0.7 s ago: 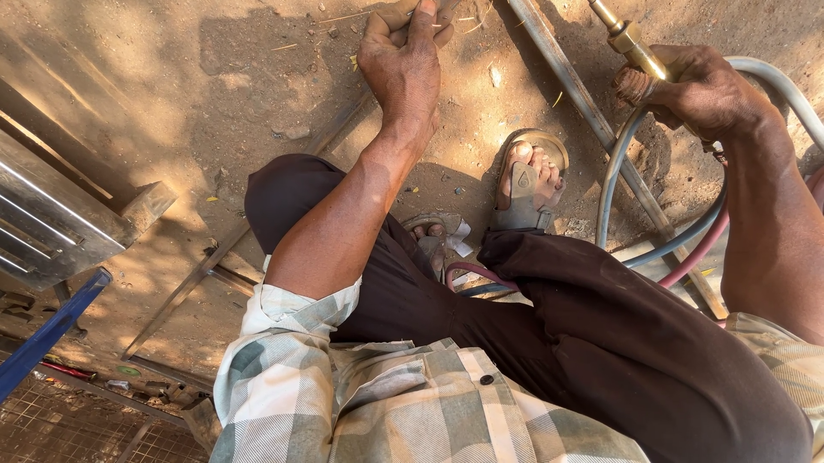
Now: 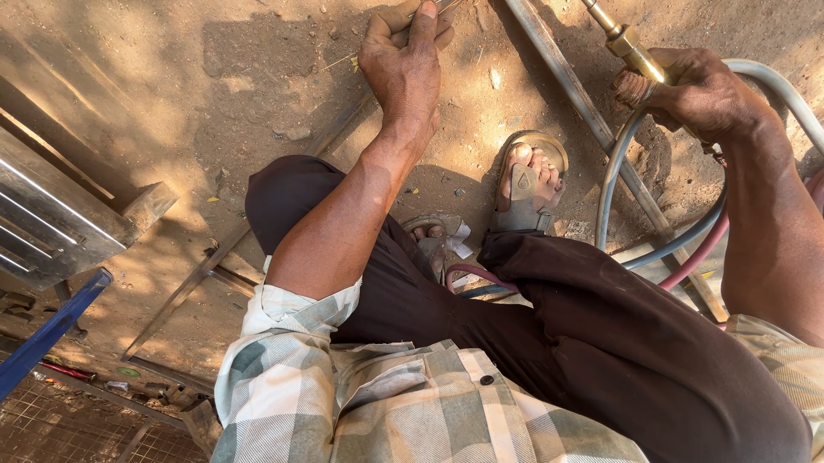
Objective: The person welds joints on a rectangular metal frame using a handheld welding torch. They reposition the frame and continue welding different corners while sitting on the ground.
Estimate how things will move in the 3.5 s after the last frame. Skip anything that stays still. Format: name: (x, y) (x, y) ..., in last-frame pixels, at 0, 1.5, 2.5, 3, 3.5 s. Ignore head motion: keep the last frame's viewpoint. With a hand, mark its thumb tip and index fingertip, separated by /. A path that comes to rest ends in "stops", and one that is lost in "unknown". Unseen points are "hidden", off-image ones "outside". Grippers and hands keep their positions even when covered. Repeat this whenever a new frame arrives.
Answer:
brass welding torch: (632, 50) (734, 191) outside outside (675, 105)
thin filler rod: (342, 60) outside outside hidden hidden
red and grey gas hoses: (689, 240) (694, 352) outside outside hidden
left hand: (426, 15)/(424, 11) outside outside outside outside
right hand: (644, 97)/(639, 95) (702, 211)/(699, 198) outside outside (658, 79)/(650, 43)

